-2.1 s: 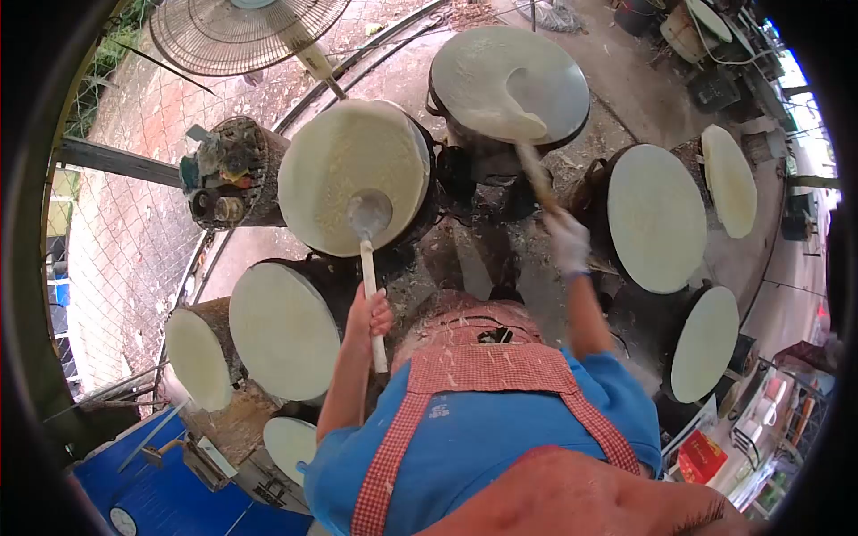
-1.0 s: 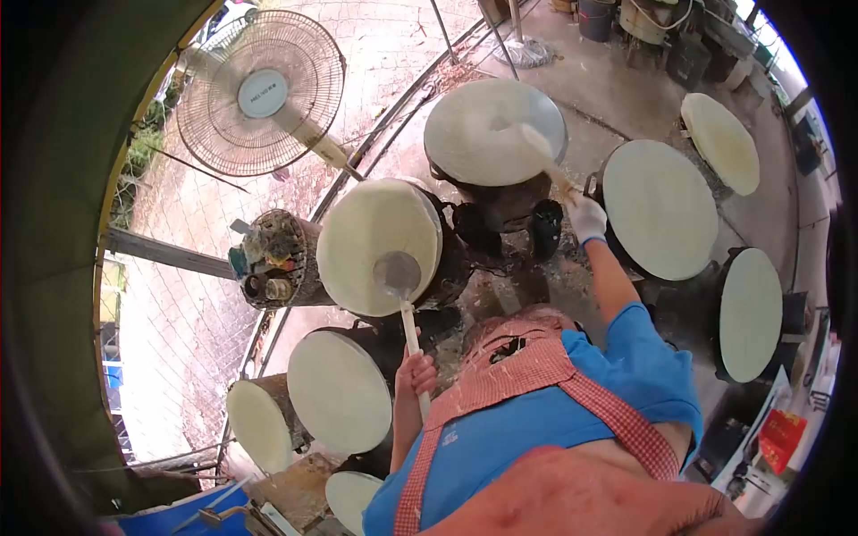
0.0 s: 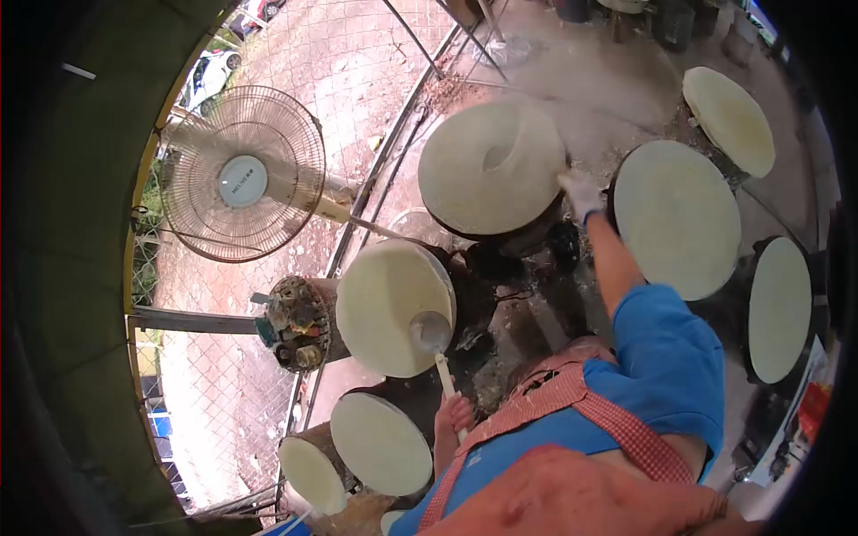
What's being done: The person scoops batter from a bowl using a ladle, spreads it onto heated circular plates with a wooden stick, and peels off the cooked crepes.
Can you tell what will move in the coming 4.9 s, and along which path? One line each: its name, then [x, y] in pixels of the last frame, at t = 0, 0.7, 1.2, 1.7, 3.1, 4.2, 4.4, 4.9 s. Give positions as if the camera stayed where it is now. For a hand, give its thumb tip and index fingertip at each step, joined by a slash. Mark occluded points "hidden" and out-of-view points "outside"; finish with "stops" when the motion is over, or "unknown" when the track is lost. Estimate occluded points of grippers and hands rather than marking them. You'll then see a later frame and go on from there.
metal ladle with pale handle: [441, 362] [432, 360] [441, 250] [457, 274] [445, 458] [446, 448] [471, 432] [579, 322]
long flat wooden stick: [552, 158] [573, 154] [551, 190] [514, 223] [360, 231] [404, 143] [422, 111] outside
large round cooked crepe: [393, 307] [393, 307] [393, 307] [393, 307] [393, 307] [364, 325] [466, 268] [665, 158]
left hand: [455, 389]/[453, 373] [437, 388]/[441, 370] [452, 265]/[446, 275] [469, 285]/[469, 289] [455, 476]/[455, 464] [451, 469]/[458, 465] [472, 447]/[482, 442] [568, 352]/[585, 338]
right hand: [559, 179]/[558, 174] [578, 173]/[579, 167] [586, 211]/[590, 208] [579, 274]/[581, 268] [414, 245]/[412, 230] [371, 257]/[371, 259] [511, 196]/[511, 193] unknown

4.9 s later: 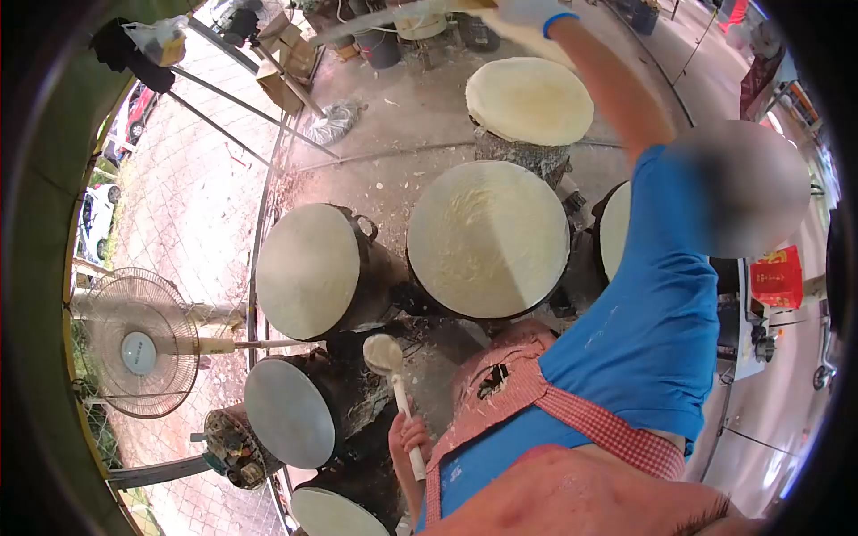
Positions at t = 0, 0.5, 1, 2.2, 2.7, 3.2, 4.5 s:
metal ladle with pale handle: [398, 386] [406, 404] [430, 463] outside hidden outside [237, 473]
long flat wooden stick: [402, 13] [451, 127] [345, 254] outside outside outside [270, 396]
large round cooked crepe: [434, 197] [526, 101] stops
left hand: [399, 413]/[409, 397] [409, 427]/[417, 413] [448, 468]/[452, 460] outside outside outside [265, 474]/[244, 480]
right hand: [500, 9]/[503, 2] [511, 131]/[512, 127] [388, 249]/[390, 247] outside outside outside [301, 399]/[301, 395]

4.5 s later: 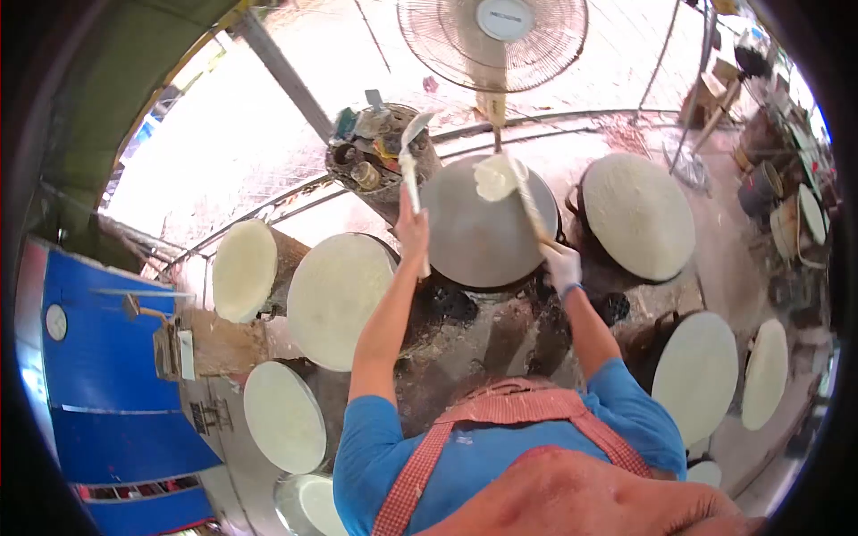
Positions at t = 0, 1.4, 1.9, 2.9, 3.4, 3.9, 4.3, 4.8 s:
metal ladle with pale handle: [409, 172] [412, 325] [427, 366] [415, 410] [400, 430] [390, 435] [411, 421] [441, 399]
long flat wooden stick: [528, 204] [499, 193] [494, 233] [550, 263] [501, 297] [534, 274] [550, 261] [534, 260]
left hand: [422, 212]/[402, 185] [438, 358]/[420, 344] [448, 389]/[438, 387] [432, 432]/[426, 428] [403, 457]/[405, 459] [398, 471]/[401, 446] [413, 458]/[416, 436] [441, 430]/[446, 415]
right hand: [544, 246]/[540, 242] [544, 212]/[543, 216] [542, 229]/[540, 235] [610, 261]/[608, 264] [527, 345]/[533, 337] [552, 317]/[554, 314] [559, 292]/[562, 290] [544, 291]/[546, 283]

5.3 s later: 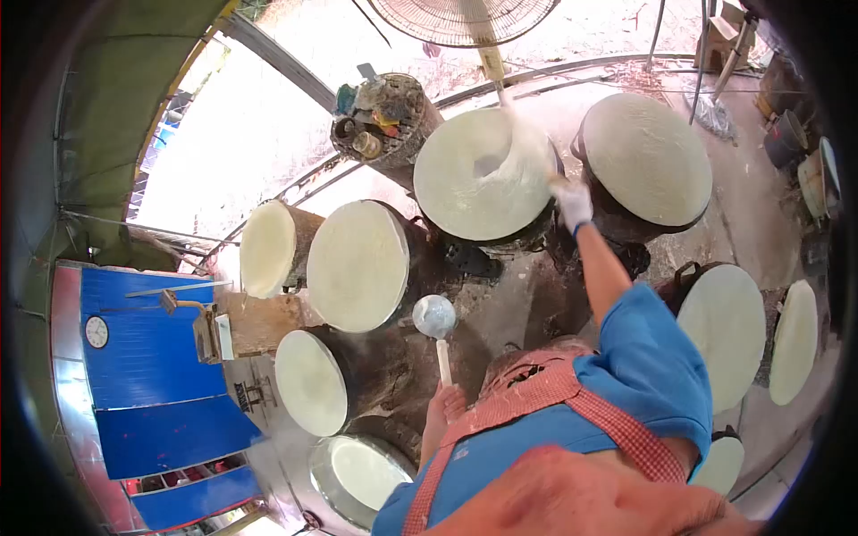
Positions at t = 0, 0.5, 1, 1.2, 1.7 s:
metal ladle with pale handle: [442, 351] [422, 355] [416, 295] [420, 250] [429, 292]
long flat wooden stick: [547, 163] [507, 211] [549, 180] [552, 200] [506, 254]
left hand: [451, 381]/[454, 374] [424, 378]/[428, 364] [417, 320]/[424, 310] [439, 265]/[429, 273] [442, 311]/[441, 311]
right hand: [549, 186]/[546, 180] [536, 254]/[535, 246] [566, 210]/[567, 200] [575, 227]/[579, 223] [549, 293]/[551, 274]

